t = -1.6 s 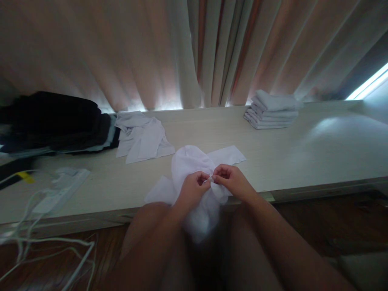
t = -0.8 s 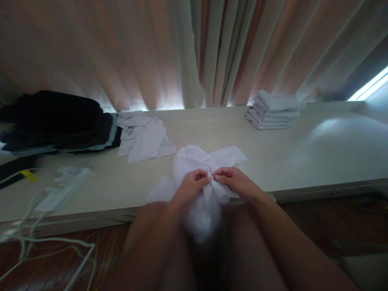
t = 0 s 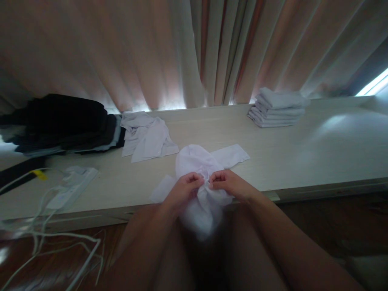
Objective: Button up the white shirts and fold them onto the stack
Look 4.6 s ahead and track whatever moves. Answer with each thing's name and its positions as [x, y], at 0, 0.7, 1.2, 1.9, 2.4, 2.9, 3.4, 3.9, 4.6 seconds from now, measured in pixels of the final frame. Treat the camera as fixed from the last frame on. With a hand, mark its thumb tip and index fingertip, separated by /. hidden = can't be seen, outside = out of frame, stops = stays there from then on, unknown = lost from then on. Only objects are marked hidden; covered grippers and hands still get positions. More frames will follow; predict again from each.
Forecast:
left hand: [207, 181]/[202, 183] [193, 184]/[188, 191] [130, 223]/[129, 218] [187, 178]/[186, 175] [199, 154]/[200, 144] [192, 150]/[190, 151] [195, 153]/[194, 152] [196, 155]/[195, 155] [195, 157]/[194, 162]
right hand: [209, 187]/[212, 187] [217, 179]/[220, 182] [235, 161]/[237, 154] [228, 148]/[228, 146] [199, 153]/[199, 148] [198, 152]/[195, 156] [198, 155]/[196, 155] [200, 153]/[198, 160] [205, 150]/[203, 154]

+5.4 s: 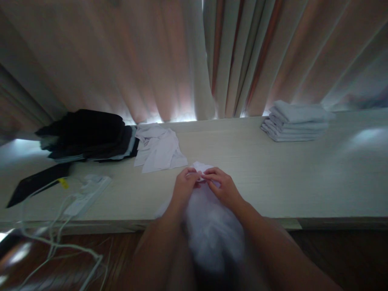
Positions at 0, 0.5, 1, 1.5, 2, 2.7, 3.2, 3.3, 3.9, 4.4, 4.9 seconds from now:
left hand: [201, 174]/[199, 174] [206, 178]/[200, 172] [207, 179]/[200, 173] [209, 177]/[200, 172] [211, 177]/[202, 171] [212, 178]/[202, 174] [207, 178]/[199, 174] [207, 179]/[200, 175] [209, 178]/[201, 173] [212, 175]/[202, 171] [211, 174]/[205, 169]
right hand: [207, 181]/[200, 178] [208, 177]/[207, 177] [209, 178]/[206, 178] [212, 177]/[208, 178] [211, 177]/[209, 179] [212, 177]/[210, 178] [209, 179]/[206, 179] [210, 179]/[207, 180] [211, 180]/[210, 179] [211, 174]/[211, 175] [215, 173]/[214, 165]

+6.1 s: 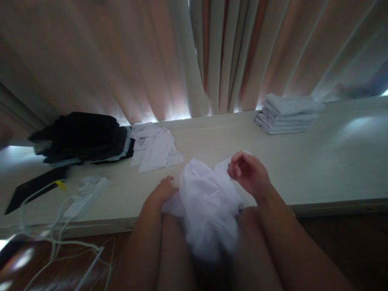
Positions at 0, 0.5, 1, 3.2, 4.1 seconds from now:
white long-sleeved shirt: [209, 206] [208, 206] [204, 212] [199, 206] [201, 207]
left hand: [177, 189]/[177, 181] [174, 190]/[174, 190] [187, 171]/[189, 172] [185, 172]/[187, 170] [192, 176]/[186, 169]

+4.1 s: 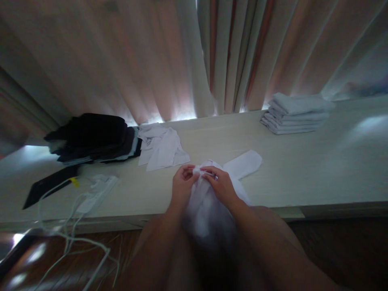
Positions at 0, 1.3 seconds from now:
left hand: [200, 174]/[194, 168] [201, 174]/[201, 173]

